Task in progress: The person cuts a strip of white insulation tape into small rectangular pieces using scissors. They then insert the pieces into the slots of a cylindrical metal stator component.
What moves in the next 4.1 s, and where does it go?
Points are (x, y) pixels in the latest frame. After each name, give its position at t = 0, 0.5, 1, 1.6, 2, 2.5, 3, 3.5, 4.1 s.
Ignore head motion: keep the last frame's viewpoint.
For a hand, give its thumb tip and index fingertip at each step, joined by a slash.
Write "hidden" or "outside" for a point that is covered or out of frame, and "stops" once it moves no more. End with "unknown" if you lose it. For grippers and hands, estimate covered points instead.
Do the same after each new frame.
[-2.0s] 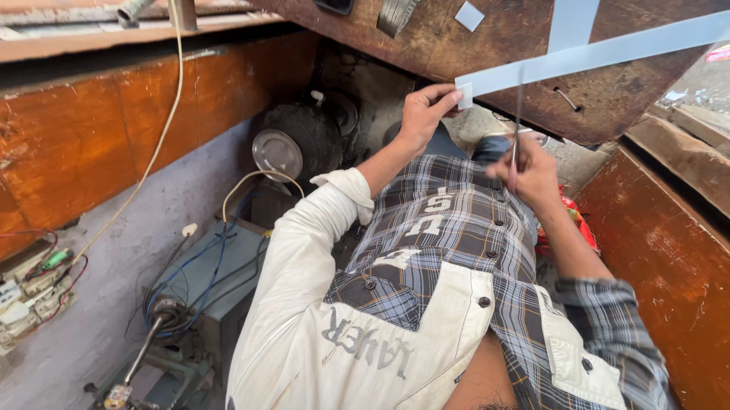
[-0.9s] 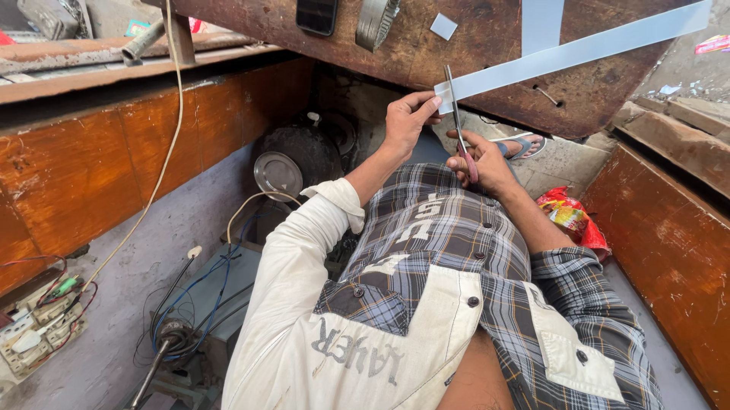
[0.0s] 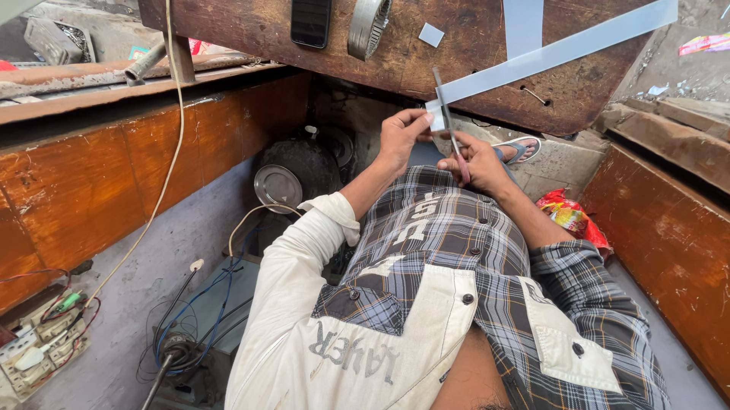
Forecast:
scissors with pink handles: (451, 131) (522, 89) (504, 78) (493, 118) (460, 121) (449, 122) (448, 125) (492, 75) (515, 67)
long white insulation strip: (559, 52) (552, 58) (556, 54) (547, 51) (548, 50) (544, 50) (541, 41) (560, 29) (560, 30)
small white rectangular template piece: (437, 118) (480, 117) (470, 108) (441, 93) (437, 88) (434, 90) (431, 92) (452, 113) (475, 100)
small white insulation piece: (433, 109) outside stops
small white insulation piece: hidden hidden hidden hidden hidden hidden hidden (450, 100) (441, 10)
left hand: (427, 117)/(431, 116) (449, 99)/(439, 75) (442, 95)/(448, 89) (433, 91)/(437, 86) (430, 86)/(433, 82) (428, 87)/(430, 84) (424, 90)/(426, 89) (444, 105)/(443, 102) (455, 82)/(450, 57)
right hand: (439, 166)/(438, 135) (483, 120)/(503, 90) (474, 115)/(493, 77) (465, 153)/(482, 115) (449, 153)/(450, 128) (438, 153)/(439, 125) (437, 160)/(438, 128) (459, 116)/(473, 82) (477, 105)/(497, 71)

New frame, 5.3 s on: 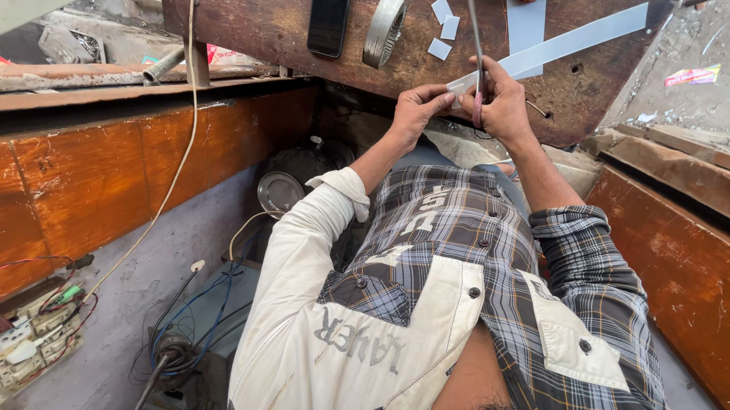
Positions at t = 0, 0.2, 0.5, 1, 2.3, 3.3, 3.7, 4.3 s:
scissors with pink handles: (479, 66) (498, 78) (480, 146) (460, 124) (513, 81) (486, 73) (480, 151) (464, 120)
long white insulation strip: (549, 51) (543, 49) (542, 48) (542, 55) (547, 57) (541, 73) (543, 62) (543, 62)
small white rectangular template piece: (457, 98) (448, 89) (444, 89) (443, 91) (477, 103) (458, 95) (451, 88) (452, 89)
small white insulation piece: hidden hidden hidden hidden (448, 63) (442, 33) stops
left hand: (450, 96)/(454, 89) (440, 88)/(443, 84) (437, 87)/(441, 82) (437, 89)/(440, 85) (442, 77)/(445, 71) (449, 96)/(454, 91) (446, 87)/(448, 83) (447, 87)/(449, 82)
right hand: (460, 98)/(472, 58) (470, 131)/(493, 90) (472, 177)/(470, 151) (450, 153)/(448, 128) (480, 110)/(497, 82) (460, 101)/(477, 65) (467, 181)/(468, 150) (450, 150)/(452, 124)

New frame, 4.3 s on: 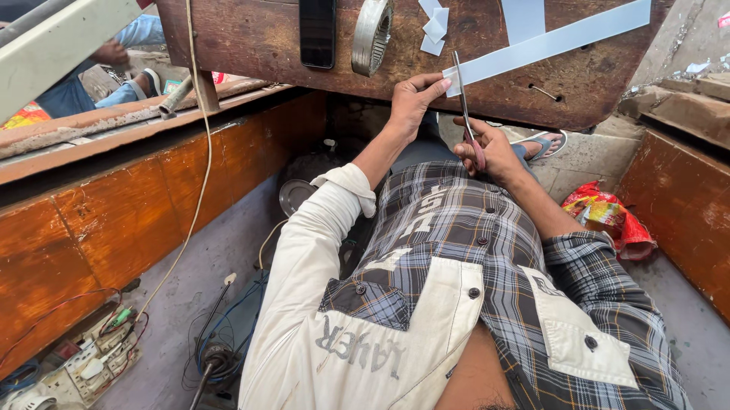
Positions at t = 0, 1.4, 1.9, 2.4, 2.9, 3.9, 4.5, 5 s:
scissors with pink handles: (467, 116) (533, 68) (485, 62) (495, 143) (465, 113) (465, 114) (535, 72) (507, 62)
long white insulation strip: (547, 44) (554, 39) (534, 48) (533, 39) (530, 44) (534, 50) stops
small white rectangular template piece: (452, 84) (492, 99) (461, 90) (452, 82) (449, 83) (451, 92) (490, 99) (477, 86)
left hand: (446, 83)/(448, 77) (469, 82)/(461, 76) (450, 90)/(455, 83) (446, 80)/(448, 74) (443, 81)/(446, 76) (445, 90)/(447, 88) (464, 85)/(454, 57) (459, 87)/(465, 78)
right hand: (454, 150)/(455, 120) (493, 106)/(516, 71) (463, 96)/(475, 53) (480, 178)/(484, 145) (453, 145)/(452, 120) (452, 143)/(452, 112) (494, 105)/(516, 72) (483, 95)/(498, 48)

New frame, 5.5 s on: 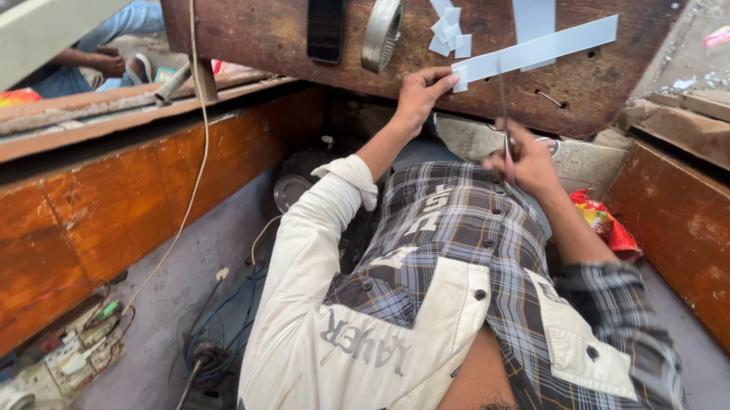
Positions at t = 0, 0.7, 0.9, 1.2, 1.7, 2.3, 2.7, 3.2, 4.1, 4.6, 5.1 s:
scissors with pink handles: (505, 123) (474, 117) (474, 120) (476, 120) (494, 104) (556, 70) (562, 73) (539, 71) (489, 125) (482, 116) (486, 109)
long white insulation strip: (536, 50) (532, 49) (533, 51) (535, 50) (550, 54) (550, 54) (552, 53) (554, 71) (540, 52) (536, 54) (542, 65)
small white rectangular template piece: (460, 79) (456, 79) (458, 81) (457, 81) (469, 109) (513, 90) (517, 96) (504, 90) (471, 77) (468, 77) (474, 89)
small white insulation piece: hidden hidden hidden hidden (469, 101) (472, 53) (466, 37) stops
left hand: (454, 79)/(456, 73) (451, 78)/(452, 74) (452, 79)/(453, 75) (452, 79)/(454, 76) (465, 105)/(465, 105) (470, 59)/(471, 46) (484, 87)/(478, 73) (485, 86)/(487, 79) (464, 74)/(466, 69) (463, 75)/(464, 69) (468, 87)/(469, 82)
right hand: (484, 163)/(497, 124) (463, 149)/(463, 124) (462, 151)/(462, 123) (463, 154)/(464, 124) (471, 134)/(479, 101) (515, 94)/(540, 64) (519, 100)/(545, 69) (505, 97)/(528, 56) (478, 156)/(478, 128) (468, 148)/(470, 118) (473, 141)/(473, 109)

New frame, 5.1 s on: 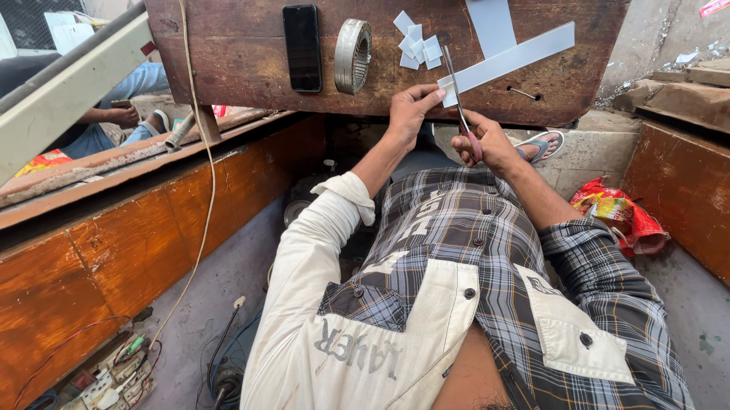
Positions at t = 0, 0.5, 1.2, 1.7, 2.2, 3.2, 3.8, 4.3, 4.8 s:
scissors with pink handles: (461, 110) (515, 71) (503, 68) (500, 88) (470, 112) (483, 93) (524, 75) (489, 69) (488, 137)
long white insulation strip: (508, 61) (513, 57) (517, 60) (510, 53) (512, 48) (508, 52) (510, 56) (499, 72) (510, 45)
small white rectangular template piece: (448, 93) (478, 97) (474, 90) (448, 79) (451, 78) (454, 112) (489, 96) (463, 92) (454, 68)
small white insulation piece: hidden hidden hidden hidden hidden (452, 104) (433, 42) stops
left hand: (442, 93)/(443, 88) (437, 74)/(427, 62) (454, 90)/(459, 80) (441, 80)/(443, 73) (443, 78)/(446, 72) (451, 109)/(449, 107) (465, 85)/(457, 71) (454, 90)/(460, 82) (447, 68)/(450, 60)
right hand: (451, 142)/(451, 112) (480, 103)/(500, 69) (477, 99)/(495, 57) (471, 137)/(489, 94) (460, 148)/(460, 117) (457, 128)/(465, 96) (491, 102)/(511, 71) (464, 99)/(478, 57) (472, 171)/(476, 134)

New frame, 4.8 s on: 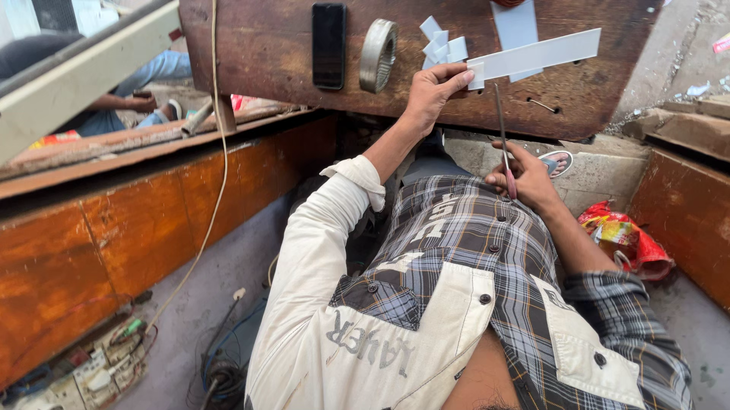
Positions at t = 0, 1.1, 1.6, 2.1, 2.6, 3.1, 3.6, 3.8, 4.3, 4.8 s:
scissors with pink handles: (504, 146) (490, 116) (542, 83) (553, 86) (527, 85) (501, 123) (496, 116) (493, 118) (497, 124) (506, 118)
long white insulation strip: (534, 56) (531, 70) (530, 66) (542, 78) (535, 84) (524, 53) (526, 57) (525, 58) (524, 62) (542, 77)
small white rectangular template piece: (476, 76) (477, 90) (501, 104) (511, 108) (495, 99) (478, 69) (481, 75) (480, 76) (482, 80) (485, 106)
small white insulation piece: hidden hidden (475, 83) (470, 53) stops
left hand: (469, 75)/(472, 68) (469, 88)/(472, 84) (469, 90)/(470, 85) (501, 91)/(492, 84) (484, 97)/(488, 90) (470, 67)/(474, 61) (473, 72)/(477, 68) (473, 73)/(477, 69) (475, 77)/(477, 75) (478, 101)/(481, 99)
right hand: (486, 179)/(492, 143) (478, 149)/(481, 114) (505, 113)/(526, 79) (515, 117)/(537, 86) (501, 110)/(522, 71) (486, 158)/(488, 127) (479, 149)/(483, 115) (479, 150)/(484, 116) (482, 157)/(488, 122) (485, 148)/(491, 114)

